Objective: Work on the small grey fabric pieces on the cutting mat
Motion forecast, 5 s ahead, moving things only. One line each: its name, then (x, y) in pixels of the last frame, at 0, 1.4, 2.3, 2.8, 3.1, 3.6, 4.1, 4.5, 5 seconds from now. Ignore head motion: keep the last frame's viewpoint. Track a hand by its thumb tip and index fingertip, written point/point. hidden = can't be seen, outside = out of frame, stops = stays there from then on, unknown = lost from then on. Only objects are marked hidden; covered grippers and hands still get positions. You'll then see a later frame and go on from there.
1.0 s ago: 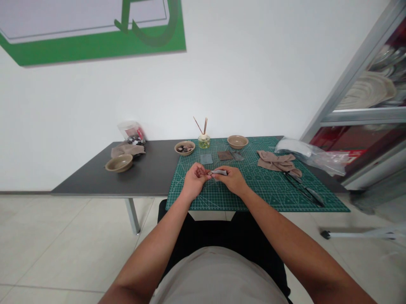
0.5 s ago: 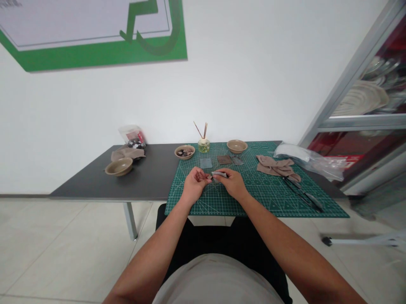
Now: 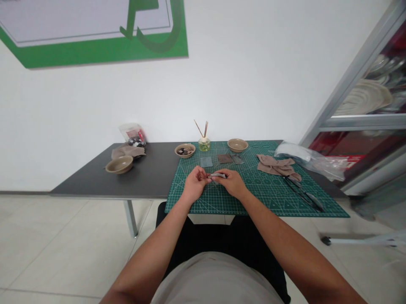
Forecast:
right hand: (213, 178)/(213, 176) (213, 178)/(212, 177) (213, 177)/(213, 176) (213, 177)/(212, 176) (214, 176)/(213, 175) (213, 177)/(212, 176) (213, 176)/(212, 177) (218, 172)/(215, 168) (214, 176)/(207, 172)

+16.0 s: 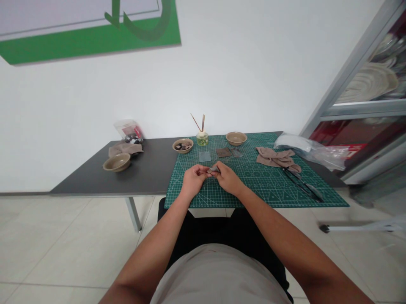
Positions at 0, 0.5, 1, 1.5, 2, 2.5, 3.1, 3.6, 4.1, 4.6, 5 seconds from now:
grey sandpaper-like piece: (214, 170) (215, 169) (215, 169) (214, 169) (215, 169) (214, 169) (221, 164) (211, 169) stops
right hand: (213, 171)/(213, 173) (213, 172)/(214, 173) (213, 172)/(214, 173) (214, 172)/(214, 173) (214, 172)/(214, 172) (214, 172)/(213, 173) (218, 166)/(218, 161) (214, 173)/(207, 165) stops

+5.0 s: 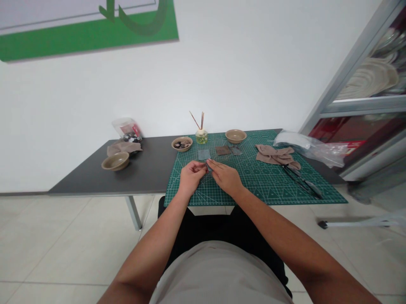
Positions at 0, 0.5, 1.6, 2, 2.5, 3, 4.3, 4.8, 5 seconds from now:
right hand: (213, 171)/(204, 162) (214, 172)/(204, 161) (213, 172)/(204, 163) (212, 173)/(203, 164) (215, 170)/(208, 162) (213, 172)/(206, 162) (212, 169)/(208, 168) (211, 169)/(210, 170) (211, 169)/(212, 170)

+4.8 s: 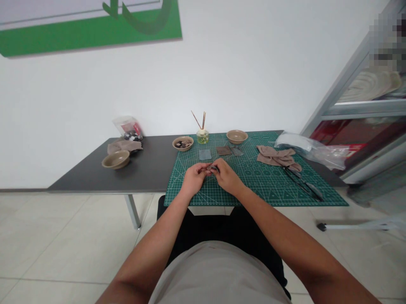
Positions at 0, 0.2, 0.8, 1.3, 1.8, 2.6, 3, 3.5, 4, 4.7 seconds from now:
grey sandpaper-like piece: (214, 168) (216, 168) (214, 167) (216, 168) (213, 168) (213, 170) (207, 176) stops
small dark reddish-brown workpiece: (206, 168) (206, 169) (206, 168) (208, 170) (207, 172) (197, 163) (197, 169) (214, 171) (214, 175) (214, 176)
left hand: (208, 172)/(212, 166) (207, 173)/(212, 166) (208, 173)/(212, 168) (208, 165)/(210, 167) (209, 165)/(208, 170) (199, 160)/(198, 160) (204, 170)/(202, 164) (208, 181)/(213, 173) (209, 182)/(210, 175) (209, 182)/(209, 175)
right hand: (212, 169)/(211, 170) (212, 169)/(213, 171) (213, 169)/(214, 170) (214, 167)/(212, 168) (213, 171)/(211, 172) (211, 166)/(213, 158) (208, 170)/(206, 163) (209, 177)/(210, 171) (210, 177)/(207, 176) (211, 179)/(208, 179)

